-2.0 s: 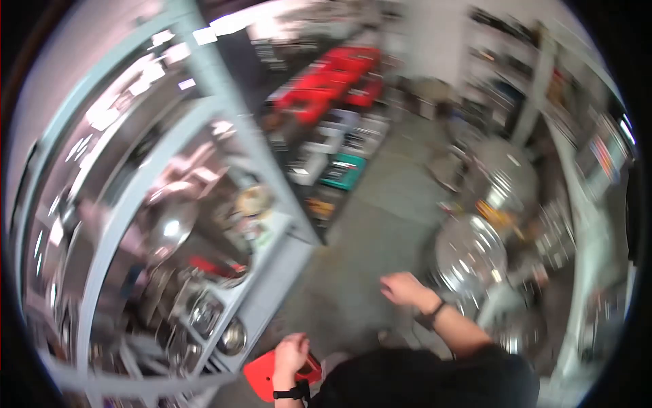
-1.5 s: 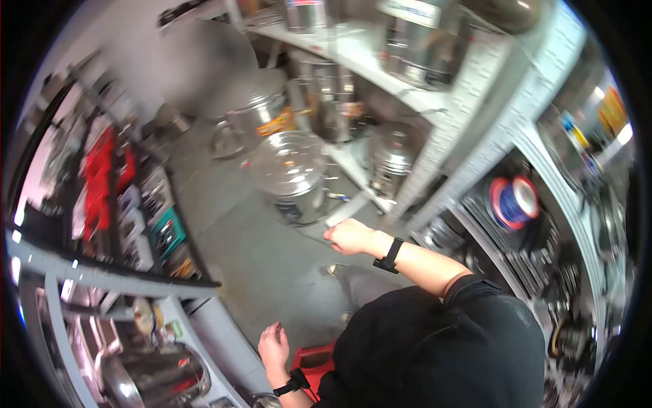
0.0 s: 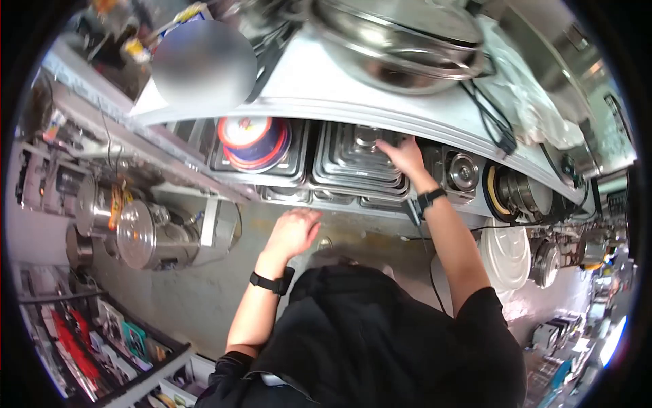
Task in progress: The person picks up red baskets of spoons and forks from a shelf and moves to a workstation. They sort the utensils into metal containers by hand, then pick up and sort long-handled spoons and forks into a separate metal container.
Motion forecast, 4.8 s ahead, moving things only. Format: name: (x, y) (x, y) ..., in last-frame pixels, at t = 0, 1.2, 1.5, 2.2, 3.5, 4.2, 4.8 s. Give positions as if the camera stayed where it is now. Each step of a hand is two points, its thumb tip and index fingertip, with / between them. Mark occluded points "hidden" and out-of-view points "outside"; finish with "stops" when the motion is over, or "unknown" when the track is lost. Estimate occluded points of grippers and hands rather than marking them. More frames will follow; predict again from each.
small steel two-compartment dish: (367, 137) (363, 112) (369, 108) (366, 139) stops
left hand: (317, 226)/(317, 215) (268, 244)/(266, 237) (272, 241)/(271, 234) stops
right hand: (378, 142)/(407, 129) (374, 126)/(363, 100) (380, 118)/(368, 94) (375, 155)/(363, 124) (376, 121)/(367, 94) (382, 115)/(376, 95) (374, 112)/(380, 108)

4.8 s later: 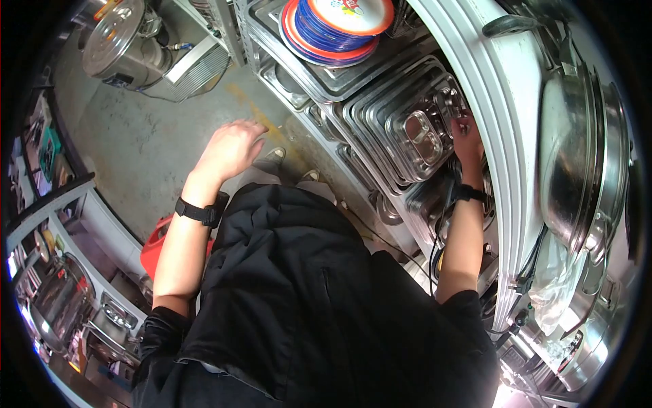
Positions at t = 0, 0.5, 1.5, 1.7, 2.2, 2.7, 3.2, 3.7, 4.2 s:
small round steel bowl: hidden hidden (455, 227) (455, 227) (455, 227) (470, 230) (464, 230) (454, 225) (455, 225)
left hand: (260, 142)/(263, 131) (265, 139)/(268, 129) (281, 142)/(288, 132) (307, 161)/(315, 151) (358, 231)/(363, 221) (339, 250)/(342, 240) (351, 246)/(355, 235) (350, 246)/(354, 234) (355, 251)/(358, 240)
right hand: (452, 120)/(460, 123) (414, 148)/(423, 147) (425, 171)/(436, 160) (429, 208)/(441, 201) (435, 229)/(469, 228) (455, 231)/(484, 229) (449, 234)/(478, 227) (437, 229)/(465, 222) (452, 227)/(460, 223)

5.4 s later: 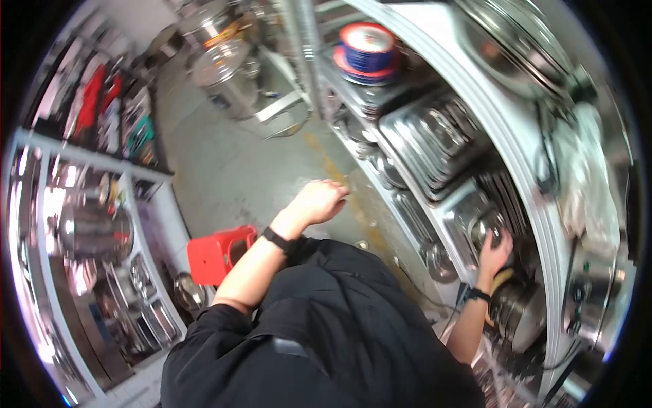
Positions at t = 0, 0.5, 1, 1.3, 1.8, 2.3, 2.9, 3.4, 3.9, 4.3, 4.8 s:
left hand: (341, 204)/(344, 195) (218, 195)/(217, 189) (172, 234)/(172, 232) (154, 259)/(153, 259) (153, 290)/(152, 290) (148, 303)/(149, 304) (151, 310)/(150, 313) (158, 312)/(154, 316) (159, 309)/(153, 313) (151, 299)/(147, 302) (149, 281)/(148, 287)
right hand: (491, 231)/(503, 227) (318, 148)/(318, 142) (198, 154)/(195, 153) (152, 178)/(150, 177) (128, 227)/(127, 227) (125, 246)/(124, 246) (131, 267)/(129, 266) (130, 260)/(129, 258) (138, 261)/(139, 258) stops

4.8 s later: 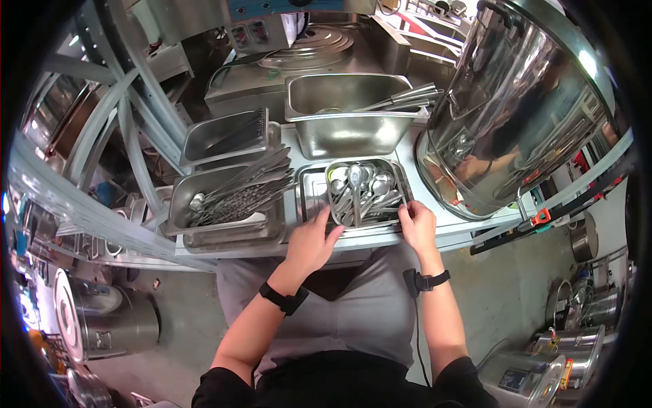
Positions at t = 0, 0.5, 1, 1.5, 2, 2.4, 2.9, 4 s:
small square steel container of spoons: (365, 193) (380, 191) (378, 188) (385, 169) (340, 69) (336, 76) (336, 80) (337, 83)
left hand: (340, 230)/(327, 208) (357, 224)/(343, 195) (335, 248)/(331, 223) (334, 252)/(331, 222) (336, 253)/(331, 224) (337, 253)/(331, 224) (335, 253)/(331, 224) (190, 254)/(183, 245)
right hand: (402, 206)/(406, 213) (416, 205)/(420, 204) (388, 228)/(386, 220) (404, 221)/(396, 215) (350, 101)/(349, 94) (343, 107)/(341, 99) (341, 117)/(340, 111) (227, 230)/(225, 226)

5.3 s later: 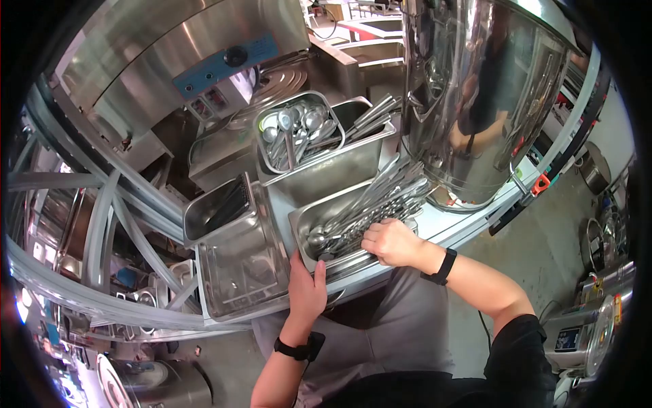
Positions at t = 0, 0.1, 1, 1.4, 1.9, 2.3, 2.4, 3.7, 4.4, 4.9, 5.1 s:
long-handled steel spoon: hidden hidden hidden hidden (373, 175) (326, 248) (287, 273) (270, 244) (264, 257) stops
left hand: (320, 262)/(300, 247) (320, 259)/(299, 243) (324, 280)/(303, 250) (321, 279)/(302, 249) (319, 284)/(300, 251) (297, 283)/(286, 260) (273, 290)/(269, 280) (256, 274)/(252, 261) (274, 304)/(263, 290) (276, 307)/(266, 295) (275, 308)/(266, 296)
right hand: (376, 252)/(373, 248) (376, 248)/(374, 245) (382, 210)/(381, 203) (387, 207)/(384, 200) (398, 169)/(399, 164) (325, 256)/(322, 251) (300, 270)/(293, 264) (384, 224)/(357, 198) (383, 220)/(366, 206) (375, 222)/(369, 208) (378, 221)/(370, 208)

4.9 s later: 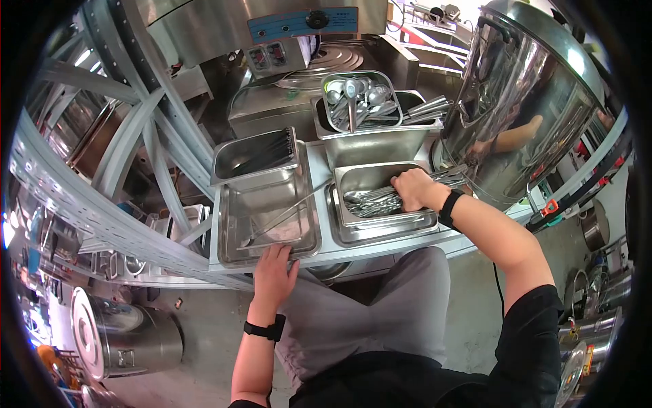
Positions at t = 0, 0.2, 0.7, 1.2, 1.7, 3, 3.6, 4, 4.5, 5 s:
bunch of long-handled steel spoons: (405, 194) (406, 193) (404, 193) (407, 194) (354, 177) (280, 207) stops
twisted-handle steel bar spoon: hidden hidden hidden hidden hidden hidden hidden (265, 206) (349, 181) (394, 206)
right hand: (406, 202)/(402, 189) (408, 202)/(403, 190) (392, 208)/(383, 193) (398, 205)/(389, 194) (347, 194)/(331, 175) (279, 221)/(255, 206) (284, 218)/(278, 209) (277, 212)/(273, 211) (373, 175)/(371, 172) (402, 207)/(400, 204)

